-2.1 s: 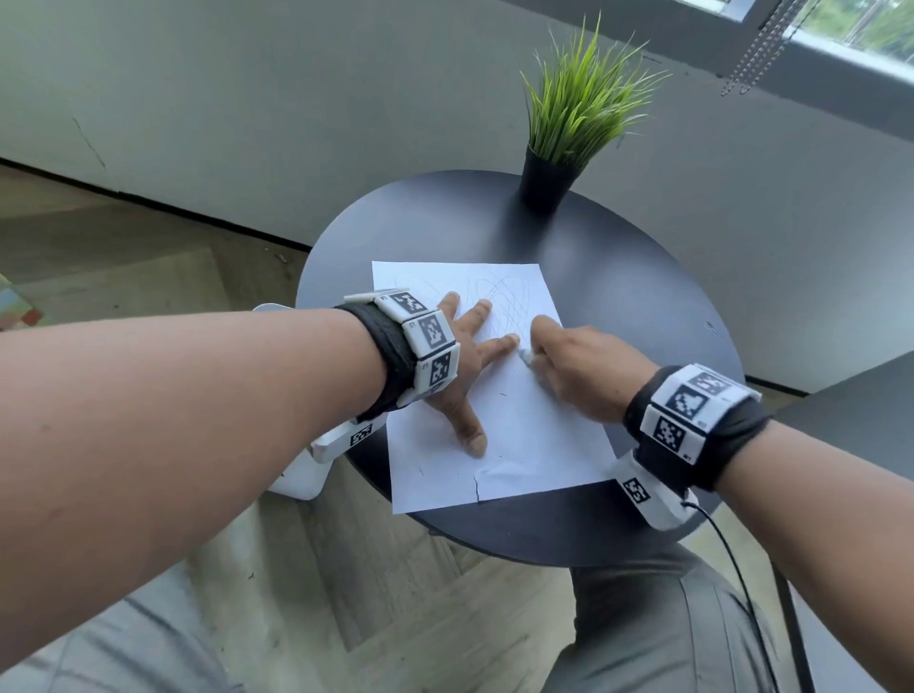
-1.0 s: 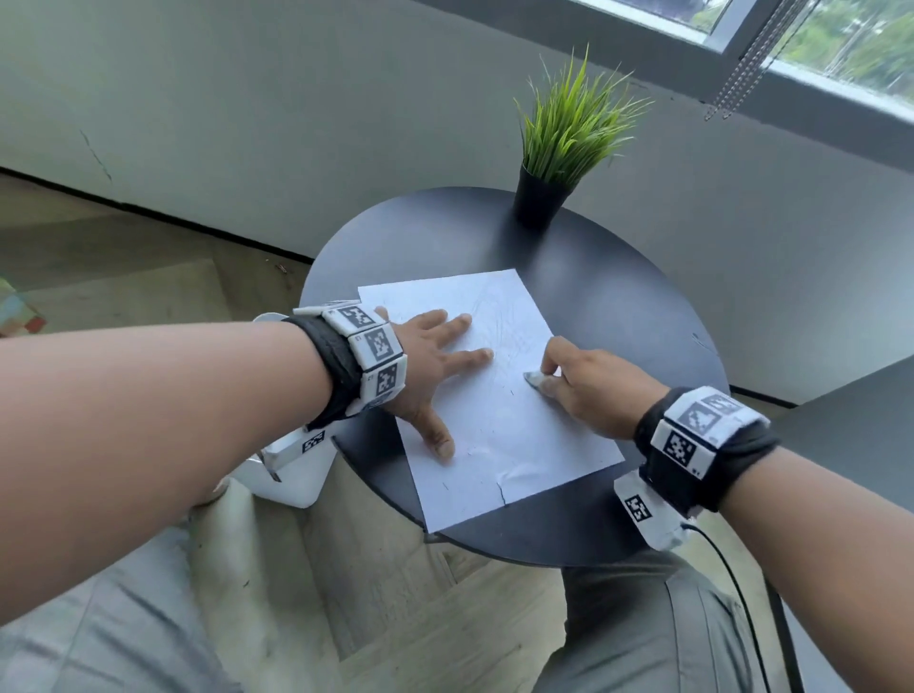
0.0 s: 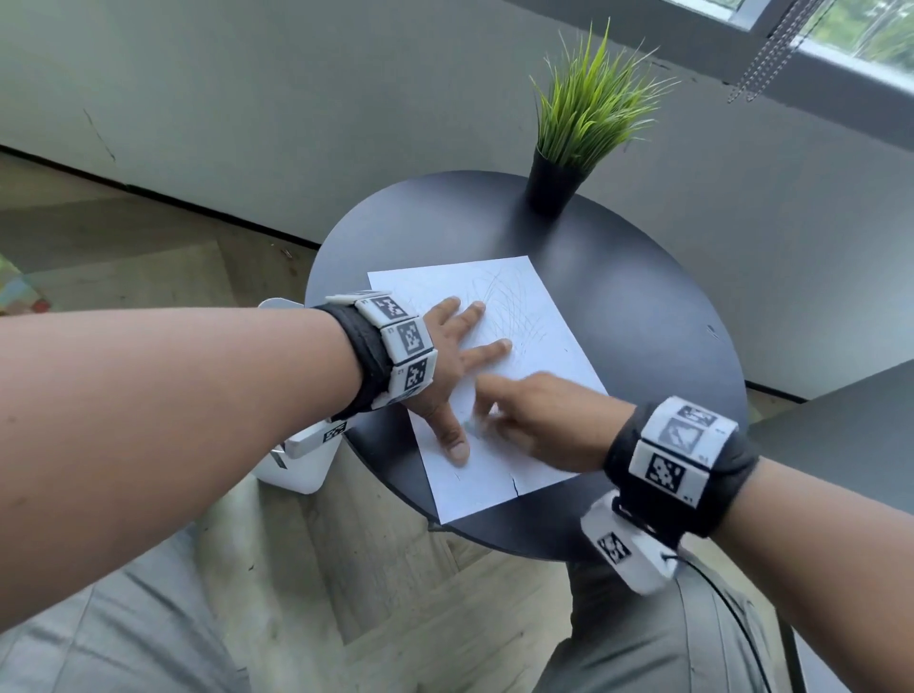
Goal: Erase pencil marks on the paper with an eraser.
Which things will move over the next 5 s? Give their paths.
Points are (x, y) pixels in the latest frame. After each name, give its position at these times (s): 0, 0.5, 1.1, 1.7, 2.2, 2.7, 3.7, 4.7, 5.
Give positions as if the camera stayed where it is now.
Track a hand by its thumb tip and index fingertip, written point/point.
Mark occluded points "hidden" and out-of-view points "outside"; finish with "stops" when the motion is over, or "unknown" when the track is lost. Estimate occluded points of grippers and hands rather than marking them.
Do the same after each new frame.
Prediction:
white paper sheet with pencil marks: (490, 380) (489, 380) (490, 380) (490, 380) (508, 398) (505, 398) (511, 398) (517, 405) (514, 419)
small white eraser: (483, 423) (495, 373) (514, 364) (520, 382) (514, 354) (495, 360) (472, 379) (495, 387) (506, 376)
left hand: (463, 459)/(504, 335) (462, 459)/(503, 334) (463, 461)/(504, 333) (466, 462)/(504, 337) (466, 447)/(475, 316) (459, 457)/(476, 324) (465, 471)/(480, 334) (459, 479)/(488, 344) (450, 489)/(486, 354)
right hand: (492, 424)/(489, 413) (494, 375)/(504, 367) (513, 361)/(528, 360) (517, 378)/(540, 384) (512, 347)/(526, 349) (491, 352)/(503, 355) (477, 379)/(480, 378) (500, 384)/(507, 382) (508, 371)/(516, 372)

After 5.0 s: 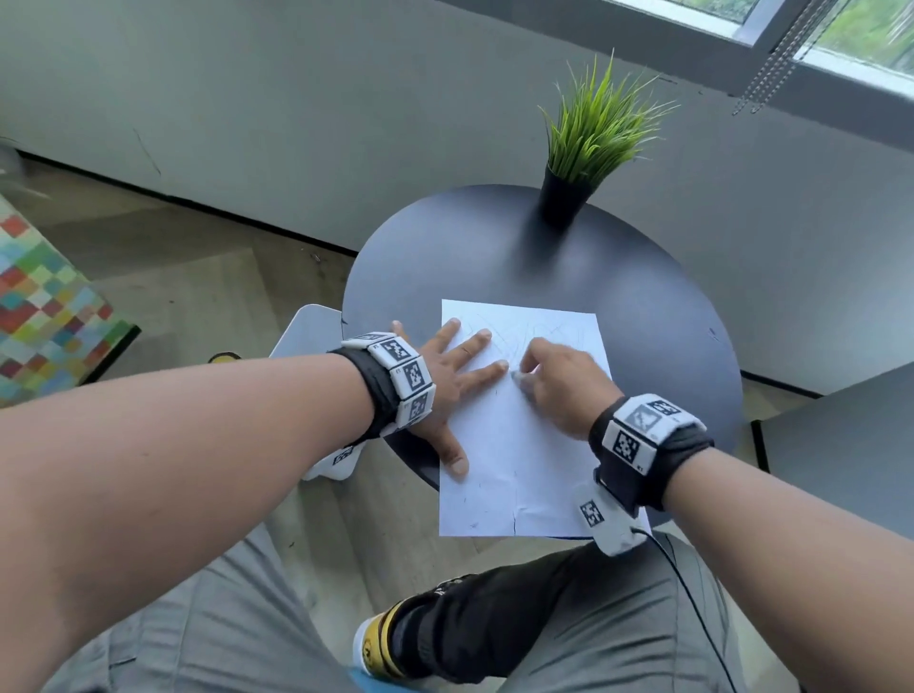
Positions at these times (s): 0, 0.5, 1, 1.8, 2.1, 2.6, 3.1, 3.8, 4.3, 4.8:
small white eraser: (517, 377) (504, 414) (516, 403) (505, 433) (531, 403) (523, 409) (512, 410) (503, 437) (544, 401) (555, 396)
left hand: (468, 474)/(500, 357) (466, 476)/(503, 358) (463, 475)/(507, 358) (505, 463)/(516, 360) (492, 473)/(513, 363) (484, 487)/(518, 366) (487, 488)/(520, 366) (486, 486)/(520, 362) (488, 486)/(522, 362) (501, 476)/(519, 364)
right hand: (519, 373)/(526, 374) (502, 407)/(511, 401) (517, 398)/(528, 394) (505, 431)/(519, 426) (532, 410)/(540, 401) (519, 406)/(529, 405) (512, 405)/(507, 397) (506, 434)/(519, 434) (544, 398)/(552, 401) (555, 393)/(568, 400)

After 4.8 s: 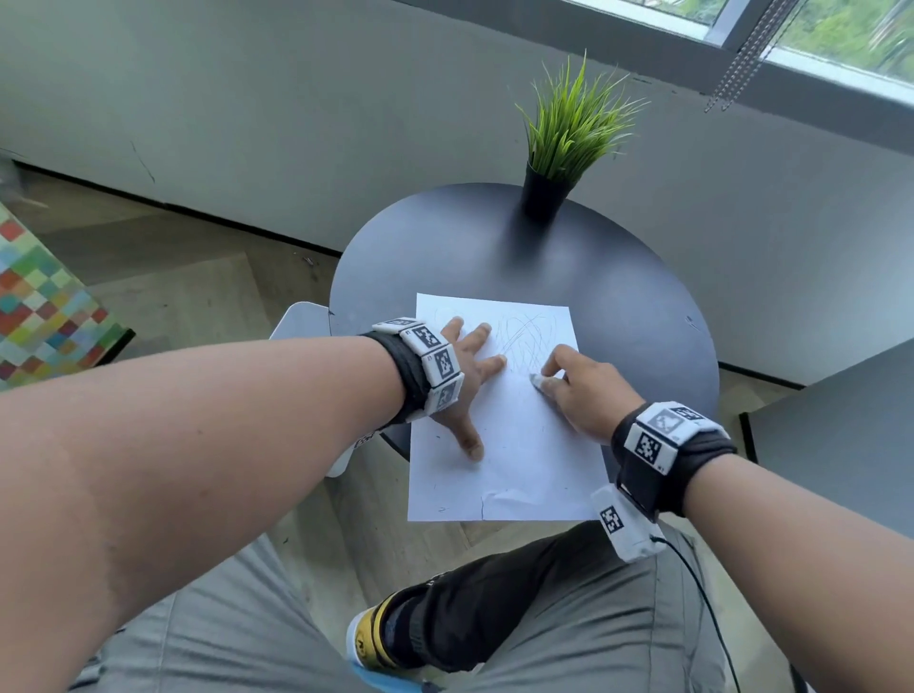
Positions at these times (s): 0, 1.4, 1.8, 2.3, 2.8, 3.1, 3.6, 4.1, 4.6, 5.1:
white paper sheet with pencil marks: (498, 406) (490, 413) (490, 413) (489, 416) (467, 453) (462, 452) (462, 452) (465, 452) stops
small white eraser: (537, 380) (523, 380) (535, 379) (541, 380) (507, 415) (507, 409) (507, 401) (506, 393) (509, 403) (512, 415)
left hand: (484, 455)/(502, 350) (487, 466)/(505, 350) (487, 468)/(506, 351) (490, 468)/(502, 361) (475, 479)/(499, 359) (468, 477)/(494, 353) (469, 476)/(495, 353) (474, 478)/(497, 354) stops
right hand: (536, 377)/(549, 383) (526, 380)/(537, 379) (536, 381)/(552, 382) (543, 378)/(559, 383) (507, 413)/(520, 409) (489, 429)/(498, 424) (492, 404)/(492, 391) (508, 397)/(517, 393) (503, 409)/(507, 399) (514, 417)/(527, 414)

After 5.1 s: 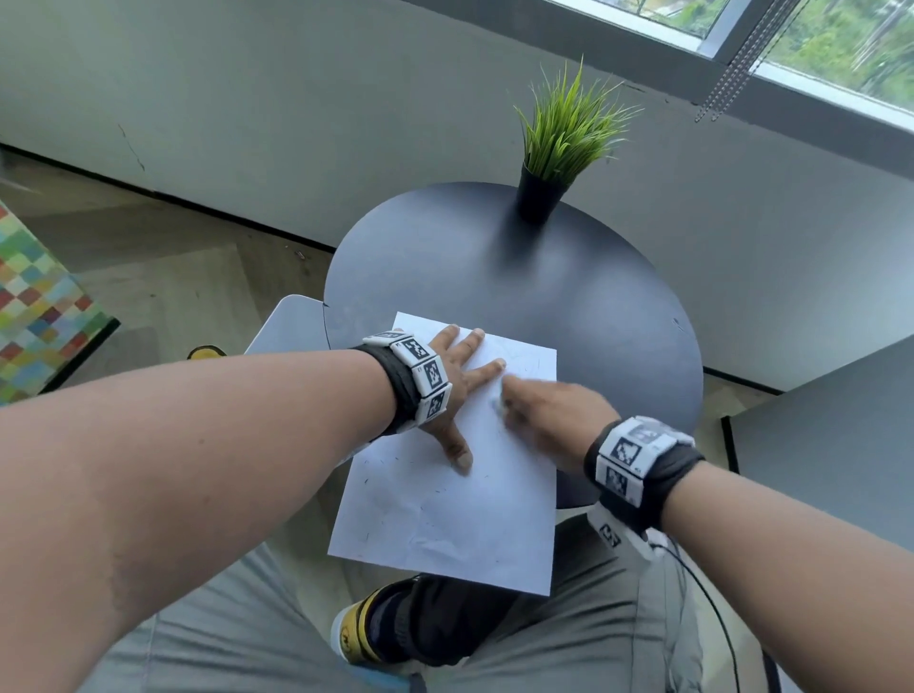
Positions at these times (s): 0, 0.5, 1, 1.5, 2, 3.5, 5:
white paper sheet with pencil marks: (460, 444) (460, 445) (468, 443) (470, 443) (472, 443) (466, 436) (462, 394)
small white eraser: (503, 410) (509, 406) (514, 402) (520, 398) (487, 449) (498, 457) (524, 395)
left hand: (467, 470)/(498, 354) (470, 471)/(503, 358) (483, 478)/(503, 355) (482, 478)/(507, 359) (481, 476)/(508, 358) (493, 477)/(512, 360) (461, 474)/(502, 363)
right hand: (505, 412)/(518, 409) (509, 417)/(511, 409) (497, 458)/(503, 450) (520, 398)/(539, 397) (499, 458)/(508, 451) (516, 471)/(522, 463) (523, 394)/(538, 395)

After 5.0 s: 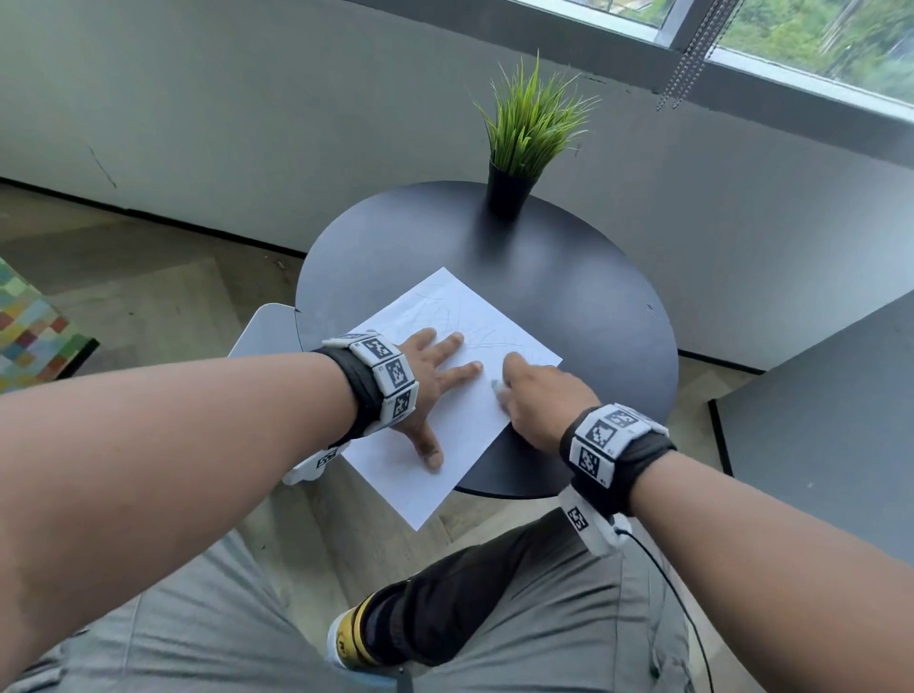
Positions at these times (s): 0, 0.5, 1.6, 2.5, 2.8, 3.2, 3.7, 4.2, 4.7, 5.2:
white paper sheet with pencil marks: (437, 390) (437, 391) (434, 403) (486, 449) (486, 450) (489, 448) (489, 449) (492, 446) stops
small white eraser: (498, 387) (473, 426) (488, 404) (500, 377) (483, 386) (491, 373) (442, 434) (494, 382) (445, 438) (504, 369)
left hand: (439, 469)/(477, 358) (438, 469)/(490, 359) (464, 481)/(485, 367) (441, 476)/(460, 362) (441, 474)/(461, 361) (444, 472)/(464, 359) (444, 474)/(466, 360) (447, 474)/(469, 360) (449, 475)/(468, 357) (455, 463)/(450, 351)
right hand: (498, 386)/(513, 386) (476, 429)/(499, 429) (485, 402)/(500, 402) (501, 374)/(520, 377) (486, 387)/(500, 386) (497, 376)/(506, 374) (462, 440)/(462, 434) (504, 386)/(517, 386) (467, 442)/(468, 440) (509, 369)/(524, 371)

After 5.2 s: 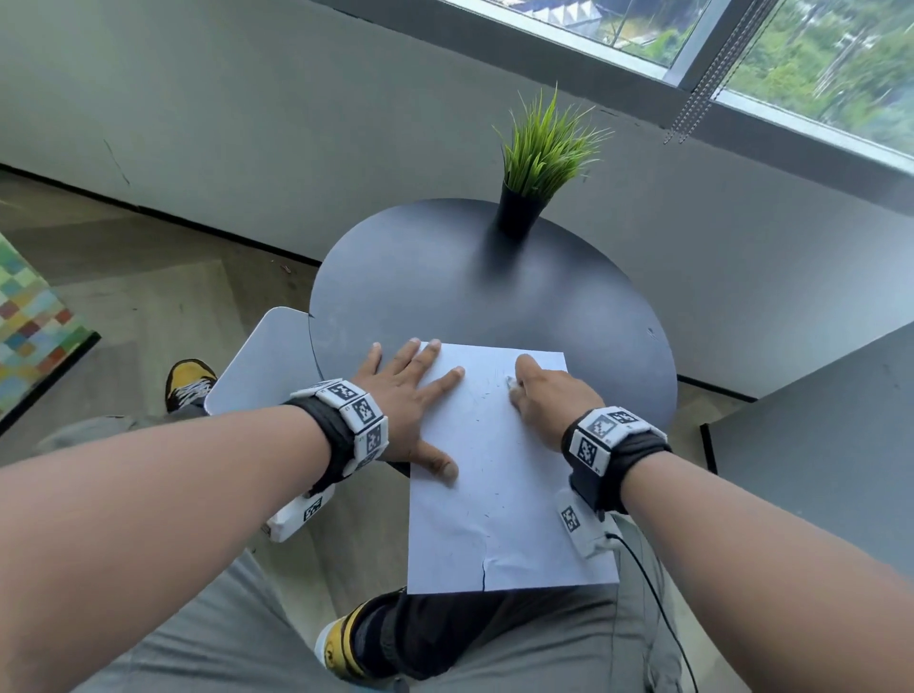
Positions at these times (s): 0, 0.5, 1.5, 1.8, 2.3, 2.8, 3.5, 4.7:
small white eraser: (511, 383) (445, 442) (505, 394) (462, 399) (466, 393) (471, 387) (452, 442) hidden
right hand: (516, 384)/(530, 386) (458, 451)/(464, 448) (510, 392)/(523, 394) (466, 400)/(479, 400) (450, 425)/(451, 417) (470, 388)/(486, 390) (462, 444)/(479, 440) (454, 412)/(463, 407)

